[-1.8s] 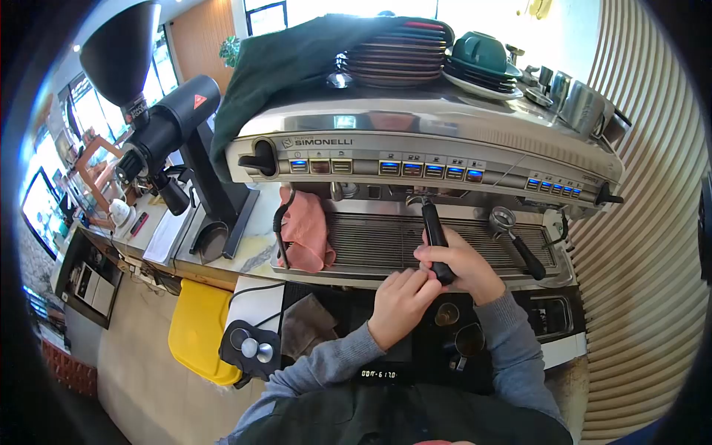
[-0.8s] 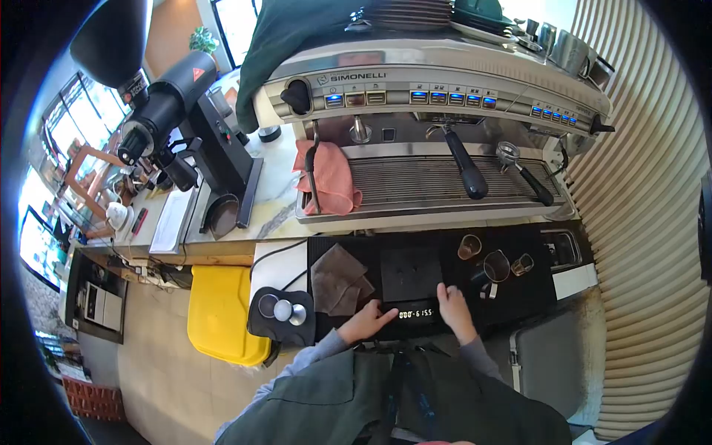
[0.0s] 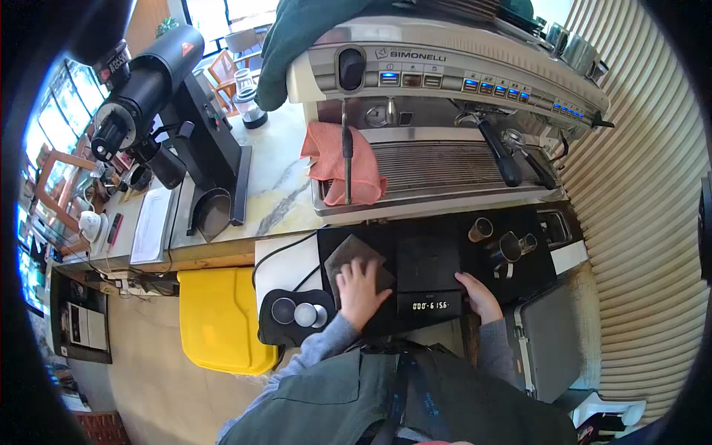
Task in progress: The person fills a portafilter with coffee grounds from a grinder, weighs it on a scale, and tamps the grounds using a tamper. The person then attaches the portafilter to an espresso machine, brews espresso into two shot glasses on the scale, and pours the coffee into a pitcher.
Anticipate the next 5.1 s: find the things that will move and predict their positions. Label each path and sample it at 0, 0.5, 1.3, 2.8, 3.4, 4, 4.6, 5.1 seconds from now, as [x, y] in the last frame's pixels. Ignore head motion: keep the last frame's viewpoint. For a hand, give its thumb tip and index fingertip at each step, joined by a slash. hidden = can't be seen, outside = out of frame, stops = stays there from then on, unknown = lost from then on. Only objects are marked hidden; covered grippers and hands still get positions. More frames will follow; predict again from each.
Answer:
black digital coffee scale: [428, 275] [431, 279] [459, 267] [457, 176] stops
brown cleaning cloth: [356, 265] [415, 245] [383, 263] [372, 273] stops
clear shot glass: [481, 229] [481, 229] [481, 229] [481, 229] [480, 230] [439, 150] [440, 144] [443, 146]
clear shot glass: [527, 243] [527, 243] [527, 243] hidden [528, 243] [521, 158] [461, 147] [464, 149]
left hand: [387, 292]/[375, 266] [405, 265]/[413, 251] [384, 294]/[387, 269] [468, 241]/[463, 240] [487, 241]/[482, 220] [464, 163]/[437, 128] [456, 157]/[435, 124] [451, 166]/[434, 141]
right hand: [456, 273]/[450, 275] [449, 280]/[449, 273] [493, 264]/[486, 258] [550, 181]/[553, 181] [519, 250]/[531, 235] [508, 167]/[515, 149] [461, 153]/[462, 131] [506, 169]/[506, 154]

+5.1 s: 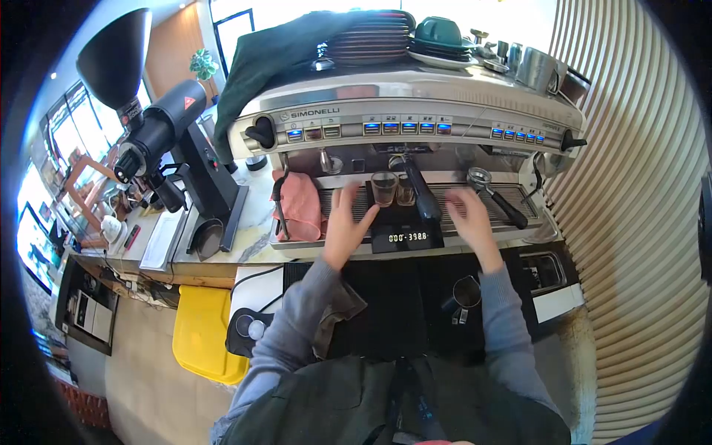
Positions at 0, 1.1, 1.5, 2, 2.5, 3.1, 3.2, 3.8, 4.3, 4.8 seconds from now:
black-handled portafilter: [419, 186] [419, 186] [419, 186] [419, 186] [414, 174] [417, 173] [416, 173] [428, 172] [428, 172] [419, 176]
left hand: [377, 208]/[359, 185] [372, 277]/[356, 241] [385, 271]/[374, 235] [390, 270]/[377, 235] [287, 290]/[275, 274] unknown
right hand: [446, 208]/[448, 193] [432, 167]/[447, 132] [433, 163]/[446, 134] [431, 152]/[444, 131] [413, 199]/[427, 187] [419, 197]/[431, 181] [417, 196]/[430, 181] [430, 193]/[446, 173] [431, 193]/[448, 173] [419, 199]/[433, 180]

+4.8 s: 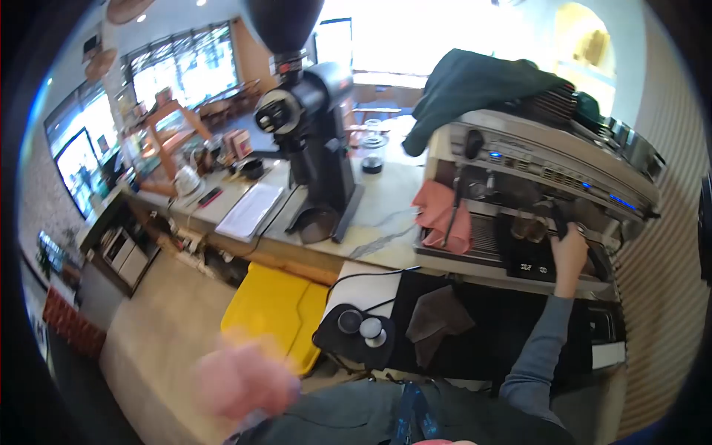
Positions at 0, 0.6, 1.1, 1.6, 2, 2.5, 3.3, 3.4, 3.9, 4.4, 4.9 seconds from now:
left hand: [239, 426]/[251, 431] [454, 345]/[466, 337] [417, 303]/[417, 303] [416, 309]/[415, 308] [418, 309]/[418, 307] [419, 314]/[412, 311] stops

